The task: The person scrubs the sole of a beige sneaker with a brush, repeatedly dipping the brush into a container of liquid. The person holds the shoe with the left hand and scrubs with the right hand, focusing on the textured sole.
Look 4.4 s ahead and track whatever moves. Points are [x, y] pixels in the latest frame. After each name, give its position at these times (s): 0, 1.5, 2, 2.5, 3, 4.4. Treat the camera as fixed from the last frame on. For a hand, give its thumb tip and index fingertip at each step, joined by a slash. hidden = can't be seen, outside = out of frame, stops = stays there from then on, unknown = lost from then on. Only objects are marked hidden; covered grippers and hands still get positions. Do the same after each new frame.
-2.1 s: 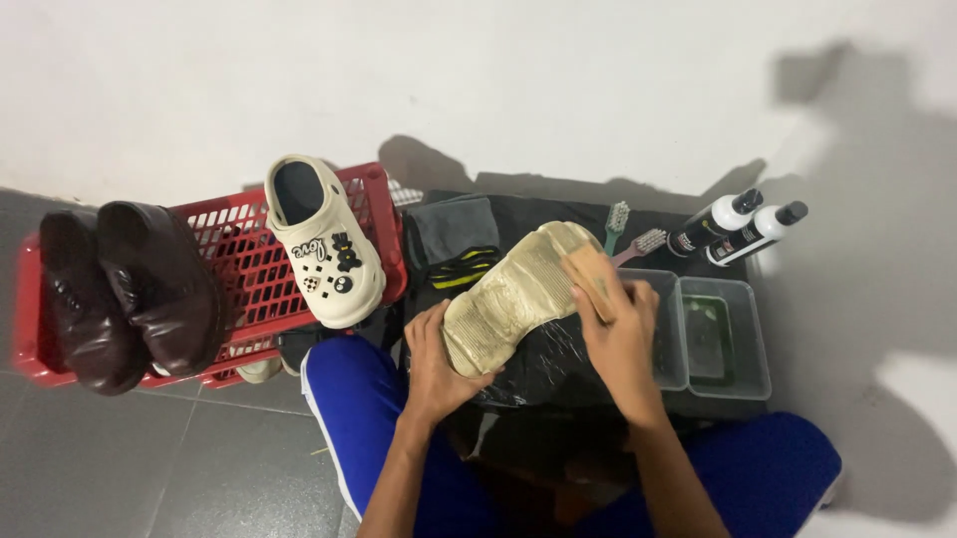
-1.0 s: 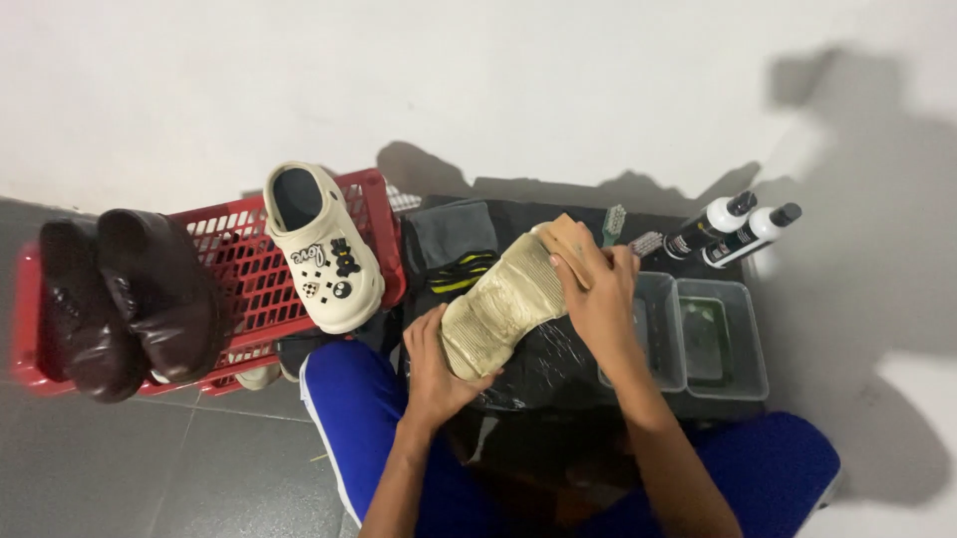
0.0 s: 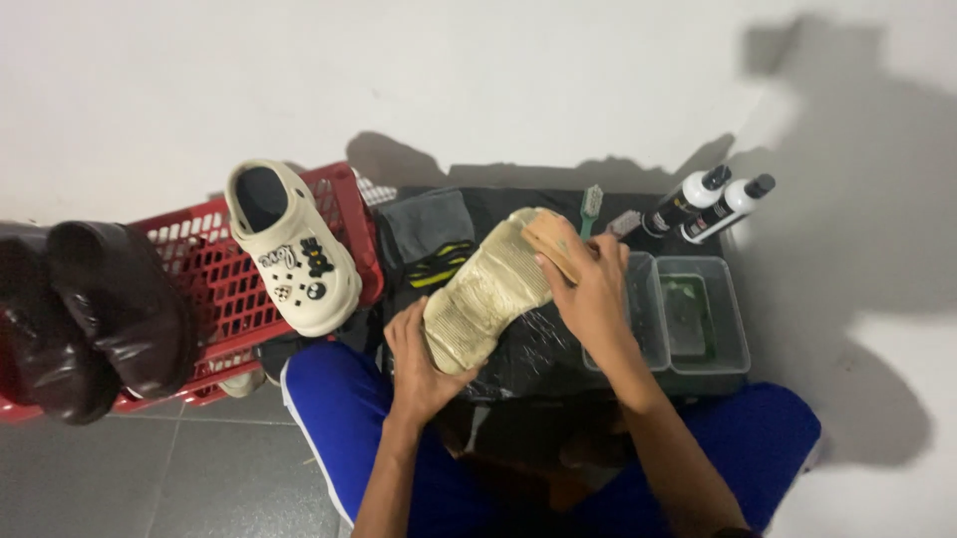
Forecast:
wooden scrub brush: [556, 247] [535, 229] [548, 236] [570, 267] [575, 275] [567, 254]
right hand: [536, 259]/[559, 222] [512, 242]/[531, 204] [528, 251]/[548, 212] [550, 278]/[572, 237] [556, 291]/[576, 253] [552, 265]/[574, 227]

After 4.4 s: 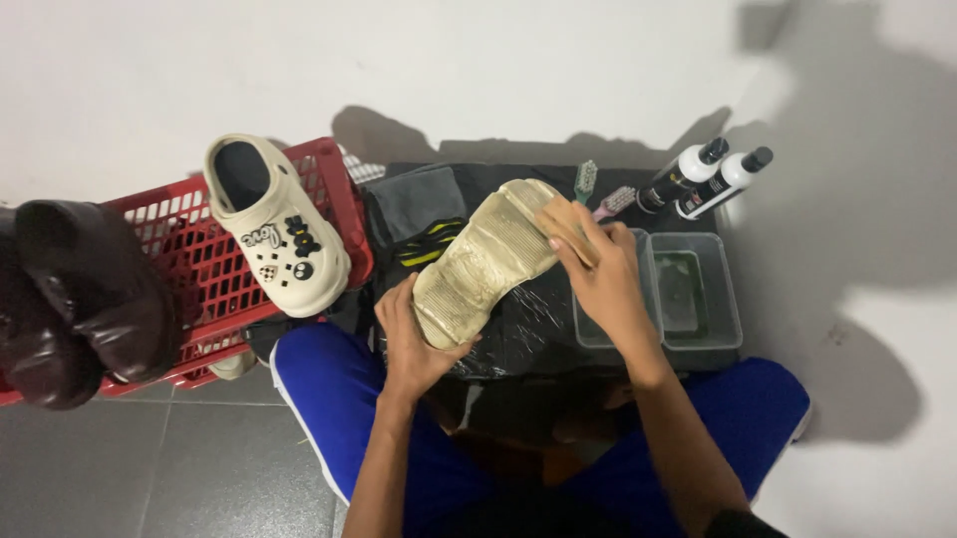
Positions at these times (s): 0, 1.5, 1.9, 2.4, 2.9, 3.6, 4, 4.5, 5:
wooden scrub brush: [567, 233] [562, 198] [578, 214] [592, 249] [574, 246] [578, 247] [532, 192] [555, 194] [582, 212]
right hand: [552, 245]/[575, 206] [547, 202]/[568, 175] [559, 222]/[583, 192] [580, 254]/[599, 219] [559, 263]/[579, 222] [561, 261]/[582, 220] [518, 207]/[538, 168] [543, 209]/[562, 172] [571, 219]/[586, 190]

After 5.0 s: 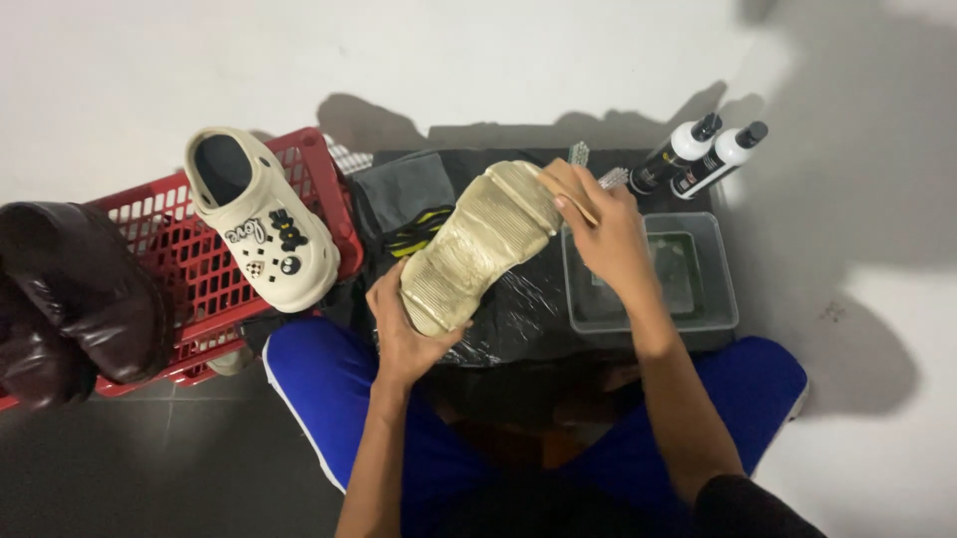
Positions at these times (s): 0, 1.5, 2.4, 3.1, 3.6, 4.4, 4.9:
wooden scrub brush: [571, 193] [527, 180] [565, 223] [580, 219] [582, 196] [561, 214] [558, 221]
right hand: [560, 201]/[575, 170] [515, 195]/[534, 155] [545, 243]/[567, 200] [568, 230]/[585, 195] [569, 206]/[586, 173] [549, 228]/[569, 186] [540, 235]/[558, 202]

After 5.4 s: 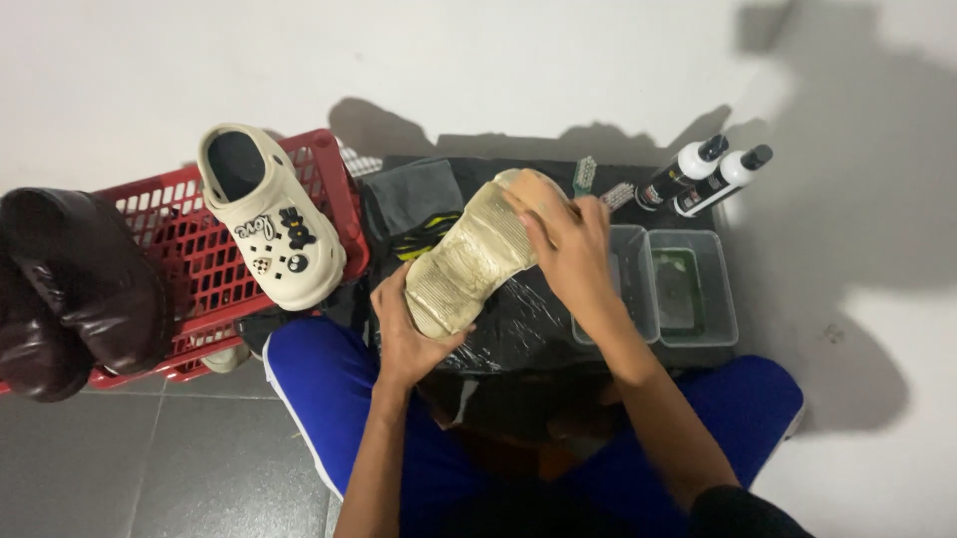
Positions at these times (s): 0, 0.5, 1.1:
wooden scrub brush: [538, 205] [520, 205] [517, 200]
right hand: [519, 221]/[537, 189] [502, 216]/[522, 181] [493, 214]/[514, 178]

